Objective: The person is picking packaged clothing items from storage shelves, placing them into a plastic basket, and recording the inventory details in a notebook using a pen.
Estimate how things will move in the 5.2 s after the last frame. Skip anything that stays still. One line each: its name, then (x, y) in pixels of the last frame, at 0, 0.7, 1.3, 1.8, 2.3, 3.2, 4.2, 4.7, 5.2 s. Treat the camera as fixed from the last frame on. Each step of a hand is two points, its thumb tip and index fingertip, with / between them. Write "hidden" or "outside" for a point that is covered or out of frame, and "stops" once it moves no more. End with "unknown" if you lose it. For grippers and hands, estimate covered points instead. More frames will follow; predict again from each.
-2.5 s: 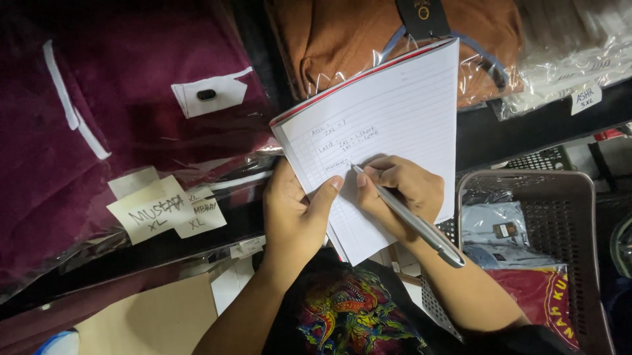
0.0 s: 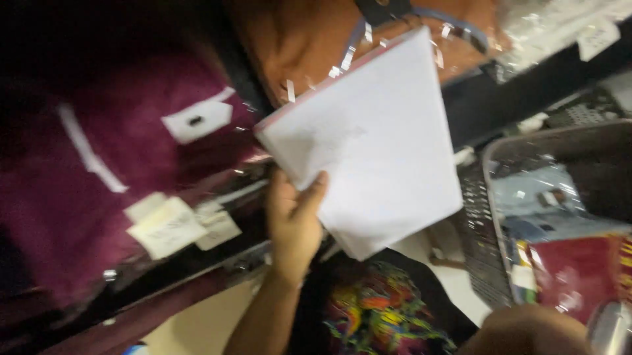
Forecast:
white lined notebook with red cover: (367, 148) (374, 193) (298, 279) (377, 280) (433, 270) (443, 270) (391, 286) (332, 313) (295, 314)
silver pen: hidden (521, 315) (414, 326) (510, 313) (540, 253) (619, 317) outside outside outside
packaged light blue shirt (Ammar XL): (538, 202) (538, 202) (538, 202) (538, 202) (538, 202) (577, 256) outside (553, 235) (429, 213)
left hand: (329, 174)/(310, 151) (324, 225)/(304, 188) (261, 299)/(236, 269) (361, 305)/(330, 275) (421, 289)/(390, 254) (428, 287)/(410, 260) (367, 303)/(354, 285) (311, 333)/(295, 302) (271, 337)/(261, 303)

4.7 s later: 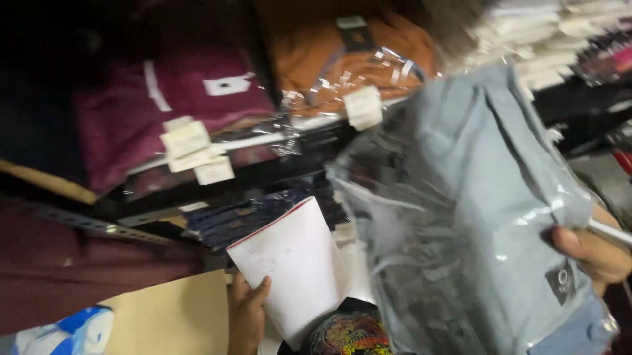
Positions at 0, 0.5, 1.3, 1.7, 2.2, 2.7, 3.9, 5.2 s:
white lined notebook with red cover: (291, 268) (260, 257) (287, 204) (330, 127) stops
silver pen: (607, 232) (529, 212) (395, 179) (396, 158) (358, 167) (356, 170) stops
packaged light blue shirt (Ammar XL): (474, 217) (372, 169) (162, 69) stops
left hand: (269, 277)/(262, 255) (235, 268)/(234, 246) (246, 215)/(245, 187) (300, 146)/(286, 125) (294, 143)/(296, 128) (292, 141)/(299, 131) (307, 163)/(304, 138) (306, 161)/(302, 135)

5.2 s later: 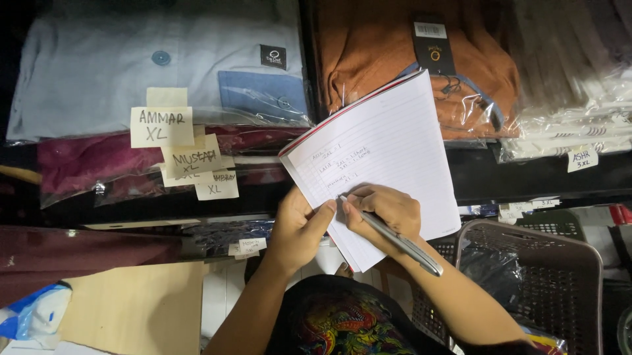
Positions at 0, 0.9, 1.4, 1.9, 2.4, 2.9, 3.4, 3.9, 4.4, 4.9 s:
silver pen: (391, 235) (397, 237) (395, 236) (396, 237) (398, 237) (397, 236) (403, 236) (397, 235) (437, 232) (437, 222)
left hand: (333, 204)/(333, 168) (335, 205)/(334, 171) (334, 203)/(333, 169) (336, 201)/(336, 167) (335, 200)/(338, 171) (335, 201)/(336, 171) (335, 200)/(337, 172) (337, 201)/(339, 173) (334, 199)/(338, 174) (342, 192)/(344, 168)
right hand: (341, 204)/(356, 217) (347, 205)/(363, 217) (348, 201)/(360, 214) (346, 203)/(359, 213) (347, 200)/(360, 214) (349, 200)/(364, 215) (357, 198)/(372, 214) (354, 195)/(367, 211) (382, 197)/(392, 203) (383, 190)/(389, 192)

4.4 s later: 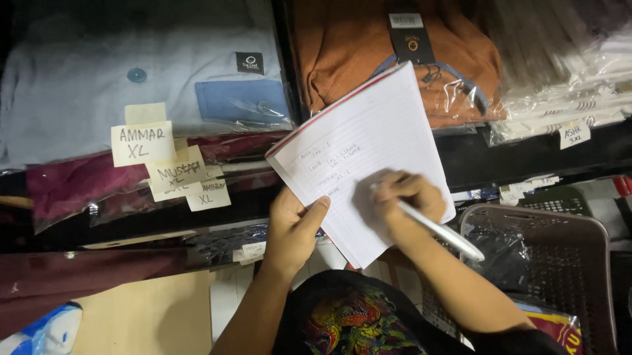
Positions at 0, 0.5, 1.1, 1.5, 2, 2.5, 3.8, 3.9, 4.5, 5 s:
white lined notebook with red cover: (363, 163) (363, 161) (354, 159) (352, 159) (351, 160) (351, 159) (351, 159) (350, 159) (351, 159) (356, 161)
silver pen: (431, 224) (428, 213) (402, 217) (392, 221) (392, 224) (386, 227) (398, 223) (395, 223) (412, 218) (405, 221)
left hand: (325, 199)/(327, 174) (333, 192)/(334, 168) (314, 173)/(306, 148) (309, 167)/(304, 142) (306, 168)/(302, 139) (307, 167)/(299, 138) (306, 166)/(295, 137) (306, 166)/(297, 137) (306, 167)/(300, 138) (334, 187)/(312, 149)
right hand: (374, 193)/(384, 198) (373, 186)/(379, 188) (351, 188)/(360, 189) (347, 194)/(356, 199) (344, 197)/(357, 206) (337, 198)/(354, 212) (345, 194)/(362, 210) (345, 192)/(364, 207) (361, 190)/(375, 199) (353, 192)/(365, 200)

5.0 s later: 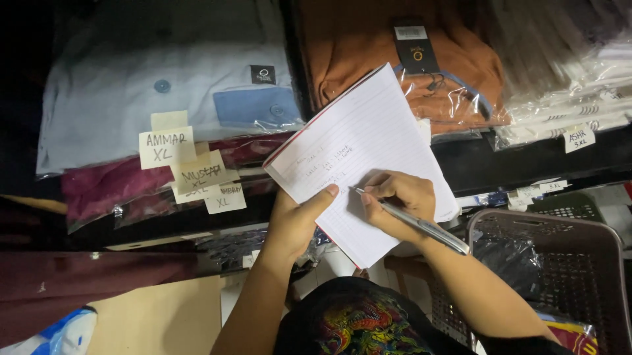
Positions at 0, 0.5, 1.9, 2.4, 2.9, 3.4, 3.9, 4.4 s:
white lined notebook with red cover: (363, 165) (365, 166) (360, 174) (365, 182) (373, 246) (410, 268) (349, 269) (416, 262)
silver pen: (413, 221) (407, 223) hidden hidden outside (489, 306) (469, 267) (468, 261)
left hand: (343, 189)/(321, 154) (332, 178)/(317, 146) (322, 174)/(315, 153) (323, 174)/(326, 156) (340, 245)/(332, 225) (389, 252)/(389, 258) (325, 262)/(307, 265) (402, 253)/(391, 245)

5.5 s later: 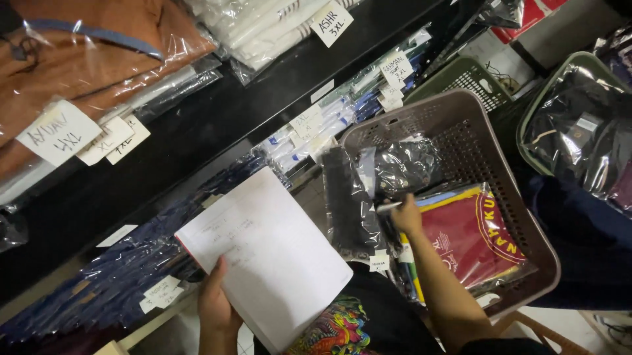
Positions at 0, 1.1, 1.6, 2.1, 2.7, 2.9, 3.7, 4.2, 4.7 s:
white lined notebook with red cover: (265, 258) (190, 306) outside outside outside outside outside outside hidden
silver pen: (389, 207) (394, 197) (359, 281) outside hidden hidden outside outside outside
packaged black shirt with gold embroidery (Mahesa XL): (357, 205) (366, 192) (288, 265) outside (39, 236) (144, 169) outside hidden hidden
left hand: (221, 257)/(228, 238) (140, 326)/(145, 300) outside outside outside outside outside outside unknown
right hand: (388, 204)/(399, 198) (388, 198)/(396, 186) (333, 275)/(344, 269) outside (65, 87)/(4, 2) outside outside outside outside

